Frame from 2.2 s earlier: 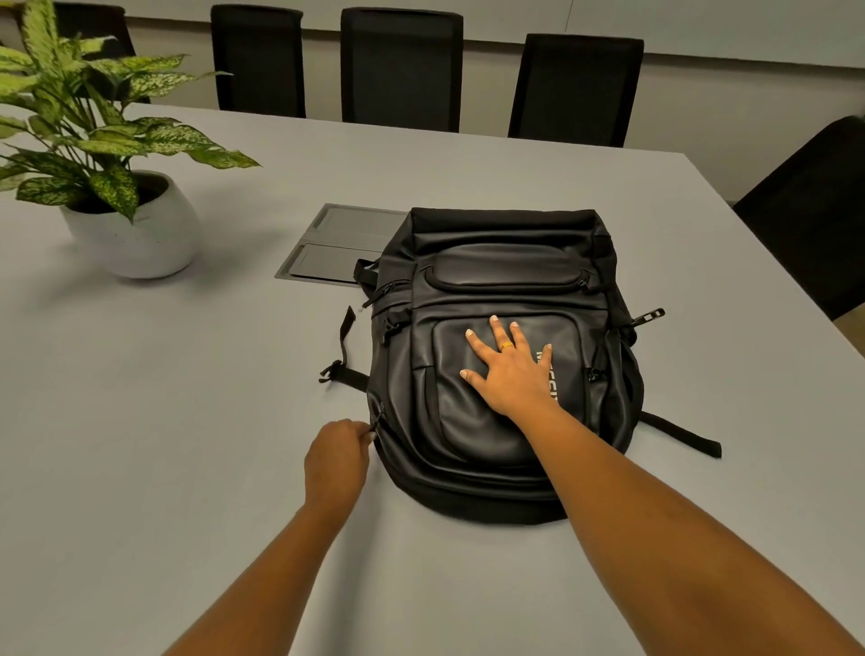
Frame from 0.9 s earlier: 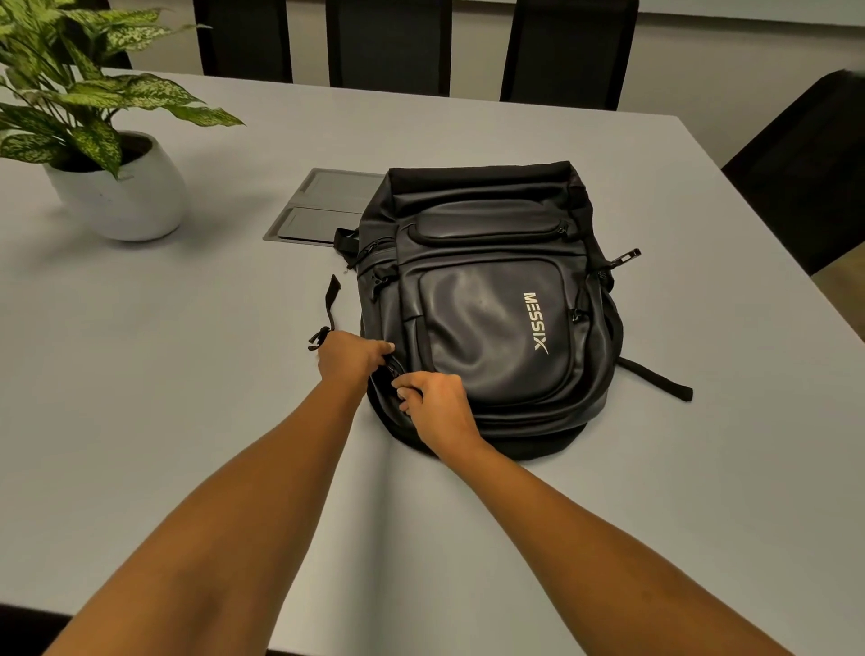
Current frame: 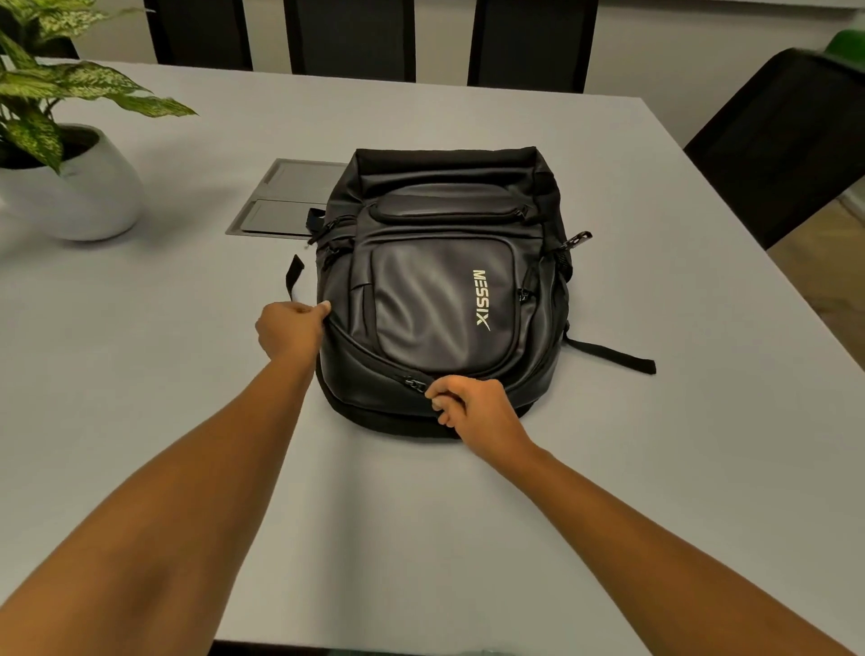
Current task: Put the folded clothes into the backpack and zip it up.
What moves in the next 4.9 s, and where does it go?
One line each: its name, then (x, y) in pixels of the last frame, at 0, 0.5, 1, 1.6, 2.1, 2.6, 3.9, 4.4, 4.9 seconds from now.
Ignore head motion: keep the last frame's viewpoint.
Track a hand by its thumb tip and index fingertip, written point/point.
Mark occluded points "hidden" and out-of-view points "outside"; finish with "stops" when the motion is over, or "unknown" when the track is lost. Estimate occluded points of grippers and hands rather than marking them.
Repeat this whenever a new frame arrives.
black backpack: (442, 288) (445, 289) (441, 287) (448, 285) (448, 285) (445, 282) (446, 283) (441, 289) (457, 217)
left hand: (328, 303)/(319, 319) (382, 395)/(386, 386) (371, 368)/(371, 366) (435, 381)/(423, 373) (487, 389)/(481, 380) (534, 369)/(503, 354) (463, 391)/(459, 384) (380, 382)/(323, 392) (358, 204)/(349, 215)
right hand: (444, 396)/(428, 390) (411, 394)/(415, 397) (472, 381)/(473, 390) (524, 384)/(516, 388) (569, 355)/(565, 361) (569, 324)/(565, 321) (551, 353)/(550, 358) (519, 403)/(512, 419) (593, 223)/(591, 248)

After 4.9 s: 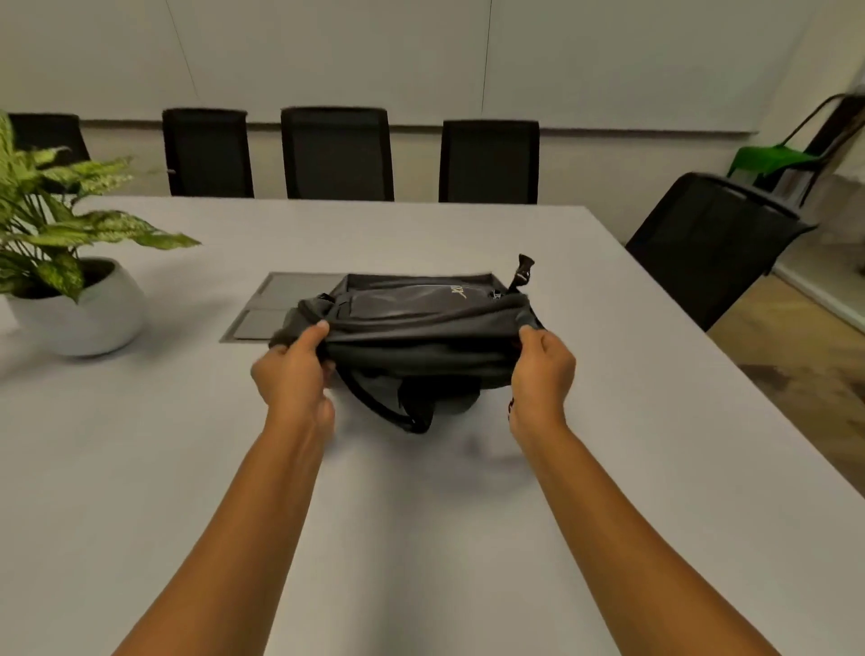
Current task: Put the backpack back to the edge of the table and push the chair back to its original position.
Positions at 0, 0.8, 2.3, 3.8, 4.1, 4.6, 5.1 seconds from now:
black backpack: (412, 331) (425, 307) (609, 247) (696, 259) (695, 264) (699, 258) (701, 253)
left hand: (331, 325)/(324, 334) (431, 253)/(380, 181) (593, 91)/(602, 85) (723, 254)/(697, 216) (724, 254)/(697, 225) (699, 278)/(688, 254) (651, 327)/(637, 308)
right hand: (524, 330)/(522, 351) (475, 242)/(521, 185) (724, 93)/(737, 51) (769, 224)/(832, 216) (771, 229)/(831, 220) (750, 261)/(794, 242) (700, 312)/(716, 294)

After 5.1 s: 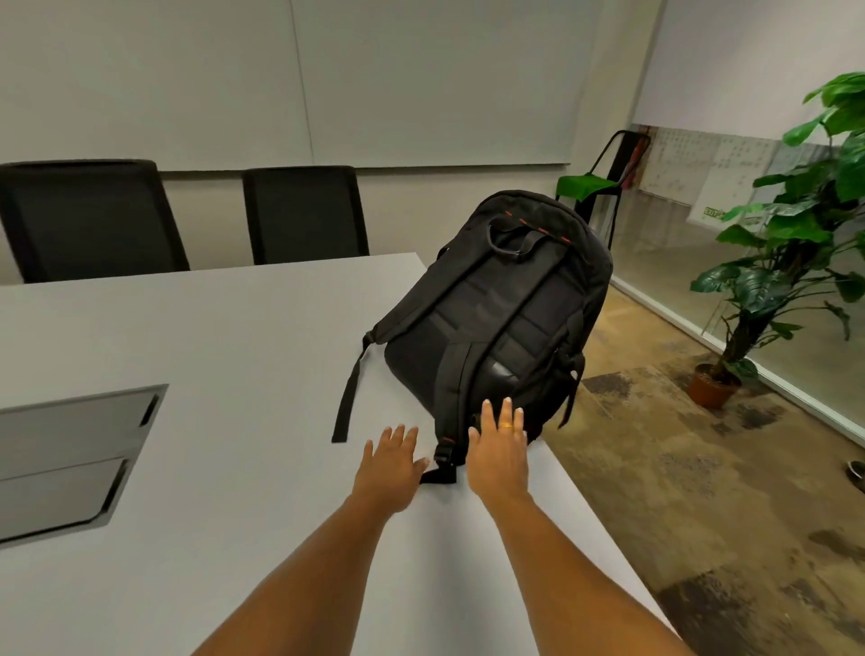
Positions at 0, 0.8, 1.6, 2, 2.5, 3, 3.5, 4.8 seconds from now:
left hand: (423, 452)/(412, 420) outside/(290, 655) unknown
right hand: (473, 424)/(491, 394) outside unknown

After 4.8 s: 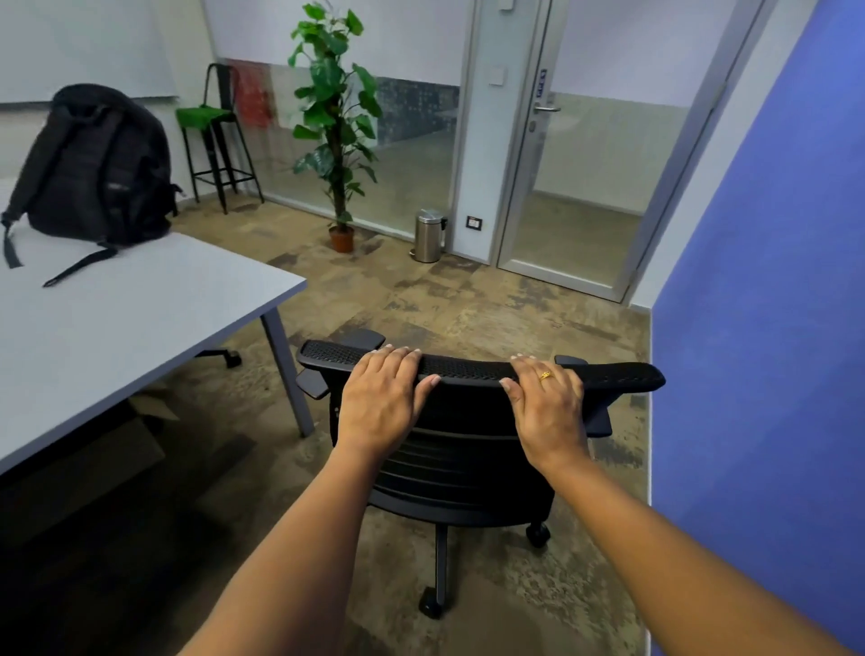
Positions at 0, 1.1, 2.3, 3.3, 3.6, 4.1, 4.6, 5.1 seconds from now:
black mesh office chair: (459, 444) (348, 498) (180, 528) (103, 479) (105, 471) (121, 474) (127, 475) (110, 467)
left hand: (434, 363)/(409, 357) (311, 473)/(259, 470) (0, 489)/outside outside outside outside outside outside
right hand: (504, 370)/(513, 364) (407, 426)/(399, 406) (149, 415)/(167, 391) (29, 336)/(61, 309) (27, 323)/(73, 318) (63, 338)/(104, 327) (89, 335)/(132, 324) (51, 325)/(98, 311)

